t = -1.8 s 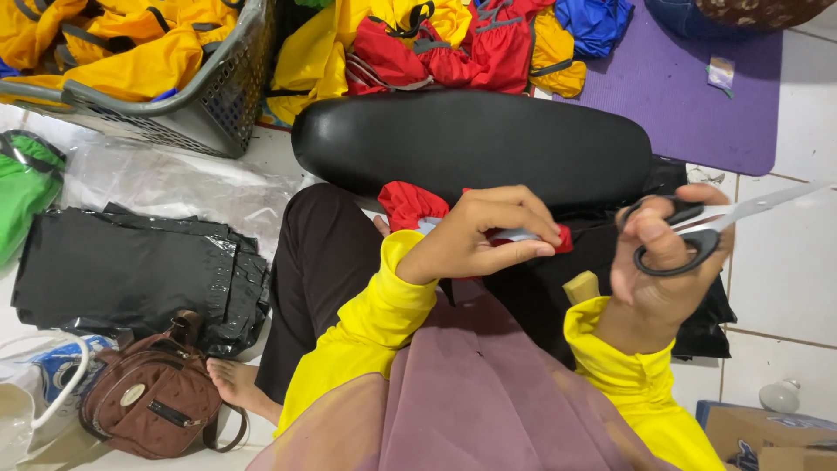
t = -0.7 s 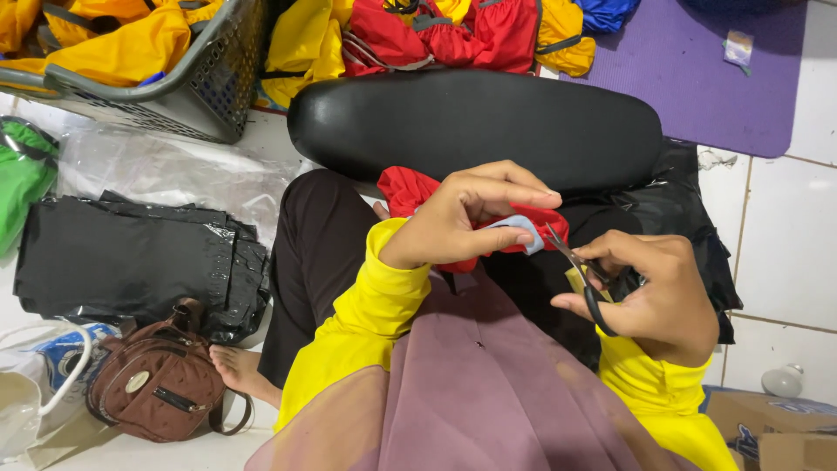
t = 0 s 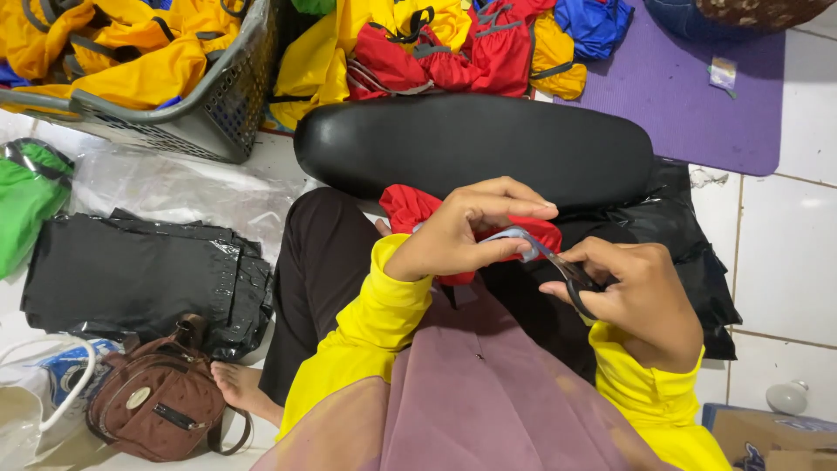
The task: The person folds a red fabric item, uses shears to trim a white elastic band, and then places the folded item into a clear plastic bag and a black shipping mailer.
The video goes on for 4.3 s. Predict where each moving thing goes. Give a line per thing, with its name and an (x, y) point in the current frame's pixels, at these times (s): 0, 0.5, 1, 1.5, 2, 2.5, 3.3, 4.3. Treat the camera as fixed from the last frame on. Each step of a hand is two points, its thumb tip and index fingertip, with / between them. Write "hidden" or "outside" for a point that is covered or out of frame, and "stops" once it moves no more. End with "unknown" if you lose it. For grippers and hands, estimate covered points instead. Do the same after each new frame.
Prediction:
red fabric cover with pale elastic band: (432, 220) (498, 215) (482, 239) (481, 256) (494, 236) (531, 234) (498, 267) (517, 216)
black-handled scissors: (562, 268) (550, 240) (622, 221) (573, 226) (667, 227) (754, 219) (570, 242) (598, 219)
left hand: (521, 248)/(549, 216) (529, 235)/(526, 153) (322, 168)/(265, 116) (513, 227)/(531, 215) (383, 172)/(390, 172) (365, 150)/(375, 157) (534, 249)/(549, 206) (546, 258)/(551, 246)
right hand: (550, 295)/(566, 267) (516, 225)/(546, 214) (564, 209)/(593, 202) (545, 203)/(563, 198) (623, 245)/(650, 209) (736, 236)/(735, 188) (540, 229)/(569, 212) (555, 217)/(593, 205)

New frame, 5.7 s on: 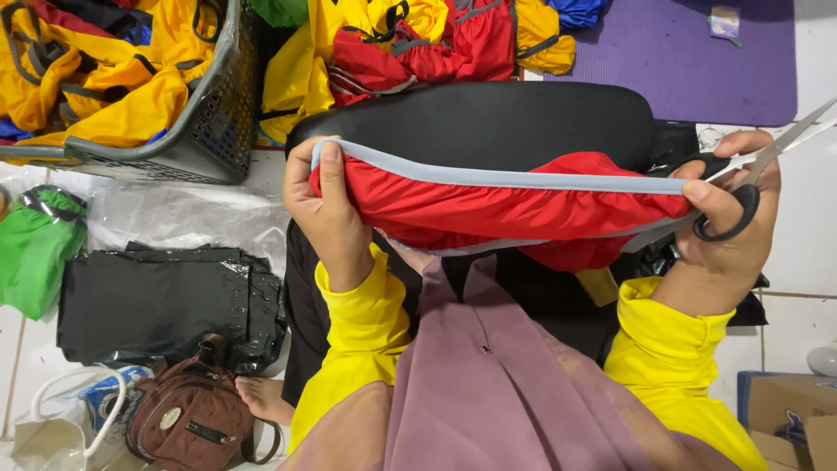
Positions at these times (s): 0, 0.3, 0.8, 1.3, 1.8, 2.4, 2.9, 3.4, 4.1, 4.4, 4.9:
red fabric cover with pale elastic band: (504, 209) (503, 210) (500, 245) (509, 199) (545, 230) (521, 237) (487, 249) (485, 258) stops
black-handled scissors: (748, 167) (722, 194) (549, 230) (655, 178) (726, 179) (631, 255) (573, 247) (569, 236) (573, 236) (567, 236) (576, 228)
left hand: (332, 149)/(339, 145) (351, 144)/(353, 139) (524, 238)/(530, 196) (449, 195)/(448, 188) (428, 175)/(406, 155) (458, 191)/(455, 175) (477, 198)/(472, 183) (477, 199)/(473, 184) (482, 202)/(477, 186) stops
right hand: (697, 192)/(729, 151) (655, 205)/(711, 168) (517, 222)/(532, 206) (607, 192)/(641, 163) (674, 204)/(699, 166) (586, 286)/(649, 228) (559, 254)/(592, 236) (559, 248)/(587, 225) (554, 240)/(585, 224) (548, 245)/(582, 225) (552, 229)/(597, 220)

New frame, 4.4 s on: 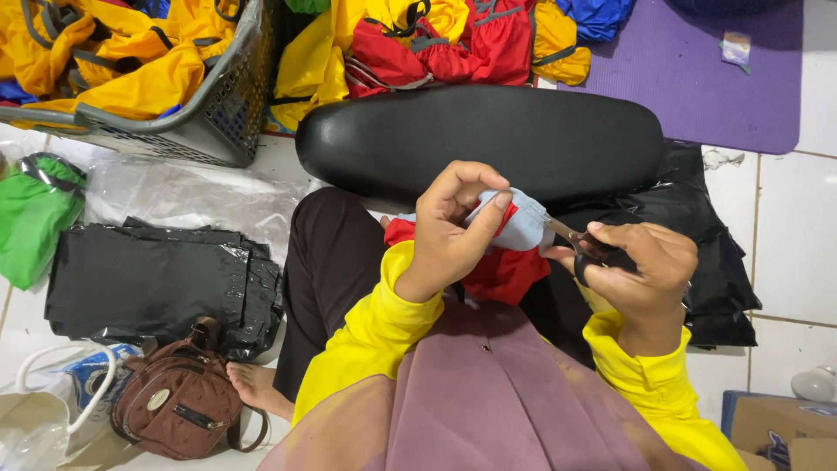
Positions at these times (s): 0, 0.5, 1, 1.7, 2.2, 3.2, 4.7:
red fabric cover with pale elastic band: (505, 258) (506, 255) (508, 256) (510, 259) (511, 261) (593, 205) (501, 224)
black-handled scissors: (579, 241) (588, 234) (577, 231) (577, 235) (576, 232) (780, 222) (524, 278)
left hand: (504, 203)/(501, 187) (505, 203)/(501, 186) (513, 209)/(512, 190) (518, 212)/(516, 191) (524, 214)/(521, 186) (501, 207)/(511, 193) (421, 196)/(423, 210)
right hand: (559, 249)/(595, 230) (564, 233)/(610, 227) (579, 233)/(602, 221) (578, 234)/(599, 227) (585, 234)/(600, 227) (775, 195)/(795, 194) (512, 307)/(494, 271)

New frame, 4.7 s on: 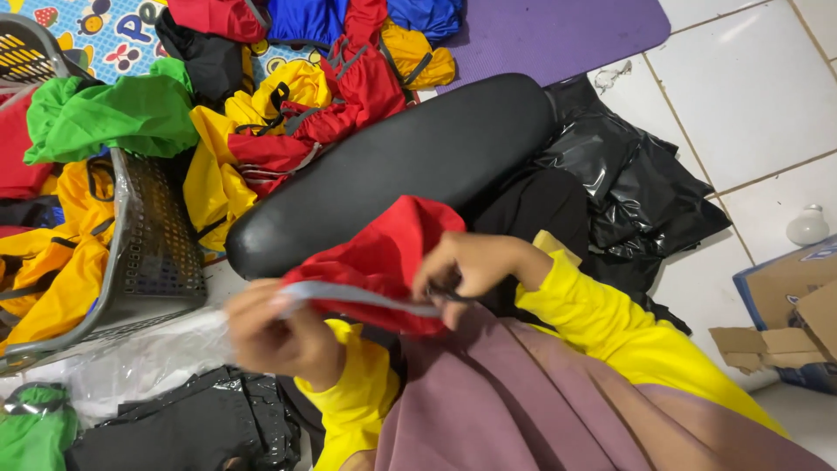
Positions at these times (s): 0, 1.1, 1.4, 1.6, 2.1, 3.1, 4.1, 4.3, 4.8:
red fabric cover with pale elastic band: (386, 262) (383, 242) (361, 260) (339, 261) (356, 245) (370, 212) (366, 210) (373, 218) (412, 219)
black-handled scissors: (442, 290) (452, 261) (459, 242) (466, 241) (513, 167) (583, 190) (560, 209) stops
left hand: (287, 284)/(291, 297) (416, 250)/(413, 248) (305, 254)/(299, 254) (422, 259)/(406, 249) (251, 287)/(241, 294) (259, 253)/(231, 234) (232, 295)/(244, 283) (179, 309)/(166, 295) (174, 310)/(193, 296)
right hand: (443, 323)/(414, 297) (411, 278)/(418, 241) (443, 246)/(434, 230) (419, 260)/(419, 228) (474, 159)/(473, 161) (549, 212)/(586, 211) (499, 195)/(497, 190) (552, 119)/(552, 95) (613, 112)/(607, 105)

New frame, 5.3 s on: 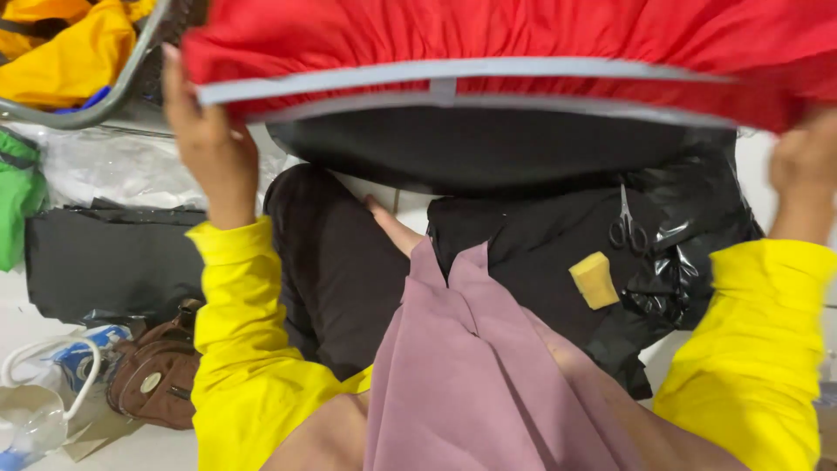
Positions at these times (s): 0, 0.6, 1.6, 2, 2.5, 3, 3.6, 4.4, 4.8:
red fabric cover with pale elastic band: (504, 52) (480, 92) (450, 105) (448, 101) (451, 95) (461, 87) (473, 89) (453, 108) (468, 113)
yellow sponge: (594, 280) (594, 280) (574, 281) (596, 306) (366, 93) (339, 108) (367, 63) (508, 55) (498, 106)
left hand: (225, 94)/(204, 55) (287, 158)/(298, 160) (410, 160)/(395, 123) (389, 141)/(341, 104) (380, 155)/(312, 94) (365, 152)/(303, 89) (369, 157)/(303, 94) (409, 155)/(403, 111) (439, 168)/(442, 128)
right hand: (808, 137)/(809, 105) (672, 159)/(690, 146) (579, 257)/(591, 240) (584, 275)/(583, 267) (378, 82)/(385, 86) (351, 123)/(346, 116) (373, 65)/(364, 65) (512, 73)/(511, 59) (508, 112)/(504, 109)

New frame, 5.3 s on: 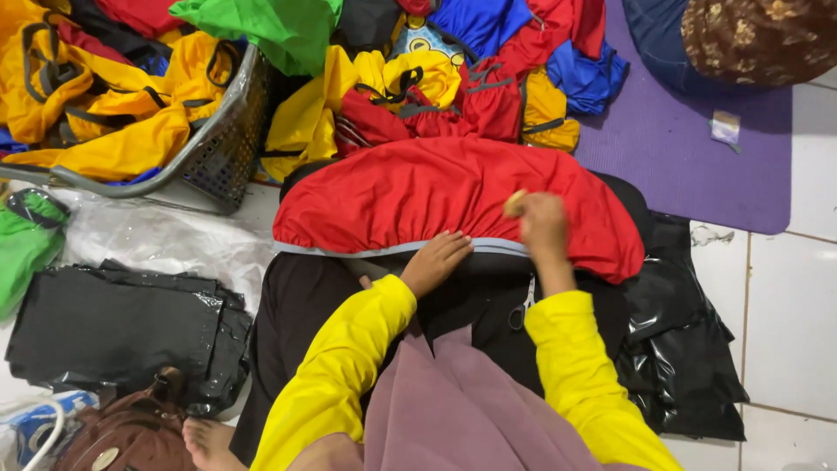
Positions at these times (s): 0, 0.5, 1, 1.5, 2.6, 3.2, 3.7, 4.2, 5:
red fabric cover with pale elastic band: (458, 200) (461, 202) (449, 213) (459, 200) (395, 202) (423, 203) (418, 198) (419, 196) (399, 203)
yellow sponge: (515, 203) (563, 211) (597, 228) (664, 229) (607, 250) (517, 208) (520, 226) (493, 219) (483, 213)
left hand: (463, 257)/(475, 243) (478, 257)/(489, 247) (510, 279)/(521, 264) (541, 270)/(551, 248) (457, 237)/(464, 243) (504, 244)/(516, 254) (496, 245)/(495, 217) (497, 244)/(489, 216) (274, 234)/(266, 224)
right hand: (522, 209)/(516, 206) (570, 221)/(567, 215) (605, 239)/(601, 236) (667, 245)/(664, 238) (609, 255)/(611, 258) (524, 215)/(527, 208) (526, 228)/(528, 224) (506, 232)/(497, 223) (474, 227)/(476, 214)

